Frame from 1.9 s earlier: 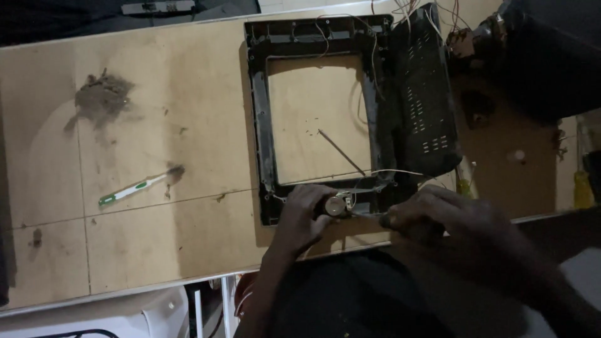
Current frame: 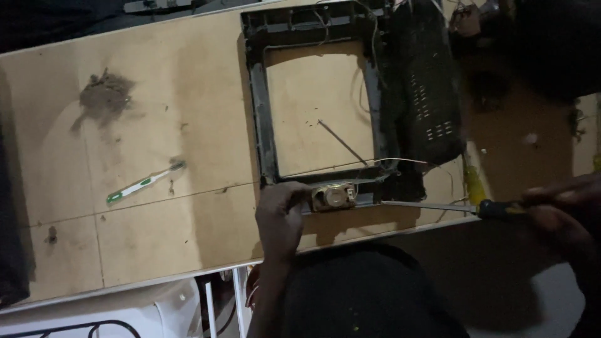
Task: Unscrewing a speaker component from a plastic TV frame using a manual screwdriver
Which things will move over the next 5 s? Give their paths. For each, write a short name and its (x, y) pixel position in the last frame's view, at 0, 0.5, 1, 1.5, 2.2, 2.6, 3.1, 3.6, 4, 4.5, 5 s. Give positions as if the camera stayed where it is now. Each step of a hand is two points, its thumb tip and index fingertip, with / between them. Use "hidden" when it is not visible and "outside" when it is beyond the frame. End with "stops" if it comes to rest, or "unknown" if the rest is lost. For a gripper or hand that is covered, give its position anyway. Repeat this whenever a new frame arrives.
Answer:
black and yellow handled screwdriver: hidden (491, 218) (491, 222) (488, 225) (497, 227) (487, 225) (461, 214) (372, 186) (364, 184) (349, 191) (331, 190)
left hand: (297, 199)/(310, 188) (304, 206)/(313, 188) (304, 202)/(312, 189) (300, 203)/(313, 188) (305, 199)/(315, 180) (302, 199)/(314, 181) (301, 196)/(314, 176) (301, 194)/(310, 173) stops

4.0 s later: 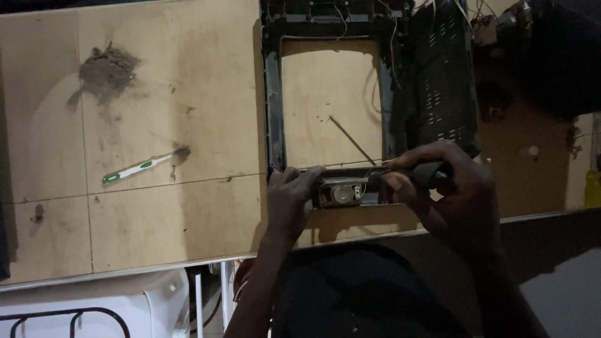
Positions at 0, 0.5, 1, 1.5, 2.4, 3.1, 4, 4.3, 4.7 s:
black and yellow handled screwdriver: (394, 178) (381, 183) (367, 180) (376, 171) (366, 175) (363, 173) (367, 169) (352, 166) (353, 168)
left hand: (308, 192)/(323, 166) (311, 192)/(324, 167) (313, 187)/(324, 167) (312, 193)/(323, 169) (311, 194)/(325, 167) (343, 193)/(349, 163) (336, 192)/(354, 157) (318, 188)/(345, 161) (328, 187)/(346, 165)
right hand: (393, 177)/(404, 165) (377, 193)/(377, 176) (333, 189)/(367, 179) (373, 191)/(372, 168) (336, 174)/(383, 170) (321, 190)/(364, 168) (343, 184)/(364, 162) (346, 194)/(344, 142) (341, 197)/(337, 150)

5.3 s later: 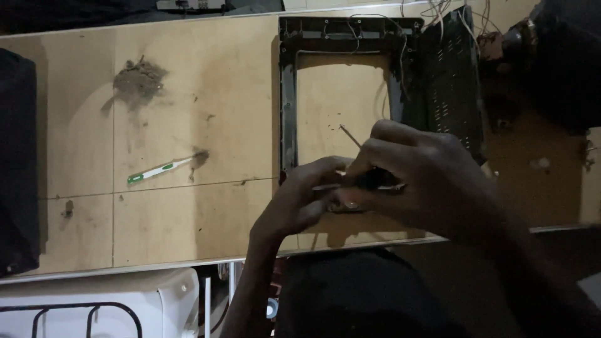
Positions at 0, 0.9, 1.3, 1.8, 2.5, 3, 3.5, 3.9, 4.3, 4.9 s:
black and yellow handled screwdriver: (368, 178) (355, 179) (354, 173) (359, 176) (360, 179) (360, 185) (346, 188) (359, 183) (356, 187) (365, 171)
left hand: (333, 199)/(356, 171) (336, 195)/(360, 175) (341, 192)/(346, 173) (342, 192)/(352, 167) (343, 194)/(349, 179) (342, 195)/(361, 173) (315, 203)/(343, 185) (341, 191)/(350, 176) (346, 192)/(355, 177) (294, 166)/(309, 143)
right hand: (342, 198)/(353, 178) (355, 206)/(340, 161) (319, 181)/(367, 168) (328, 190)/(365, 172) (322, 186)/(369, 179) (344, 194)/(345, 179) (353, 203)/(340, 179) (337, 203)/(369, 182) (356, 202)/(339, 188) (351, 191)/(357, 164)

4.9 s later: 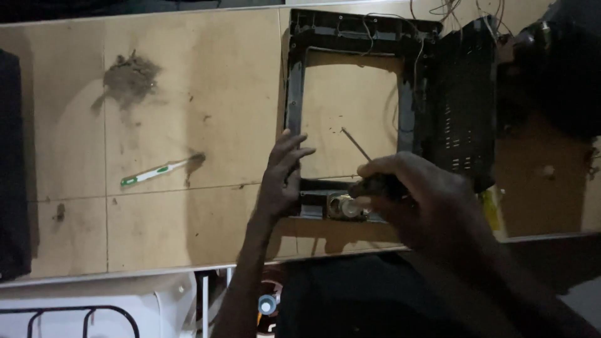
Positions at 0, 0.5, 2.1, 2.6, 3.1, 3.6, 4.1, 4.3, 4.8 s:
black and yellow handled screwdriver: (373, 189) (392, 183) hidden hidden hidden (472, 219) (466, 215) (463, 215) (468, 214)
black plastic TV frame: (357, 116) (356, 123) (342, 124) stops
left hand: (295, 173)/(311, 149) (290, 176)/(312, 161) (379, 197)/(381, 190) (383, 205)/(384, 199) (378, 206)/(380, 200) stops
right hand: (357, 209)/(365, 181) (342, 184)/(400, 185) unknown

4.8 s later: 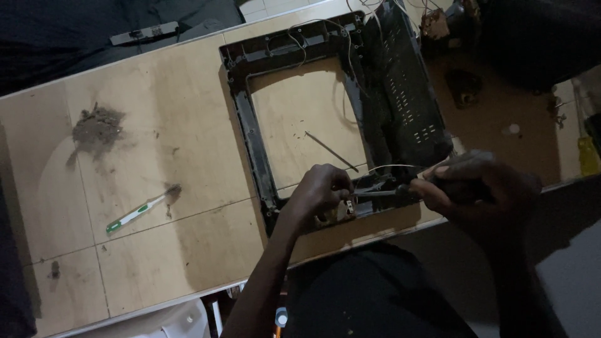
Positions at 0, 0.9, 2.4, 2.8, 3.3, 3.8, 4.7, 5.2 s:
black and yellow handled screwdriver: (413, 191) (410, 191) (417, 182) (419, 186) (426, 182) (426, 179) (430, 171) (418, 173)
right hand: (413, 187)/(445, 177) (411, 181)/(443, 174) (418, 172)/(446, 165) (423, 173)/(451, 169) (436, 164)/(462, 158) (449, 160)/(472, 152) (453, 169)/(462, 147) (436, 186)/(454, 145)

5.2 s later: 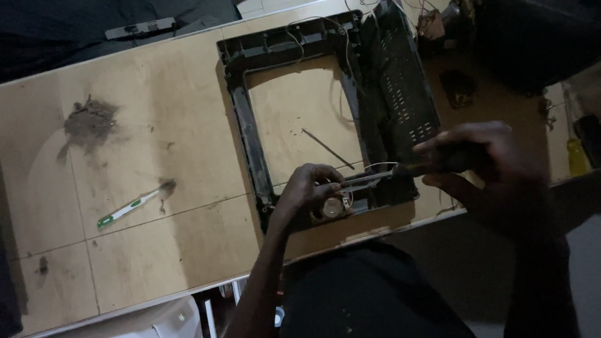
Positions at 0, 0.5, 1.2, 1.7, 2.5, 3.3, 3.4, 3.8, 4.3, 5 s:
black and yellow handled screwdriver: (413, 168) (413, 165) (399, 178) (393, 178) (386, 180) (387, 177) (387, 177) (389, 175) (389, 175) (384, 180)
left hand: (341, 185)/(345, 185) (338, 185)/(346, 181) (329, 189)/(341, 173) stops
right hand: (430, 181)/(449, 140) (439, 176)/(466, 133) (411, 198)/(423, 158) (405, 196)/(414, 156) (397, 196)/(404, 156) (401, 194)/(408, 155) (400, 193)/(409, 154) (405, 191)/(412, 154) (401, 190)/(410, 153) (397, 197)/(404, 158)

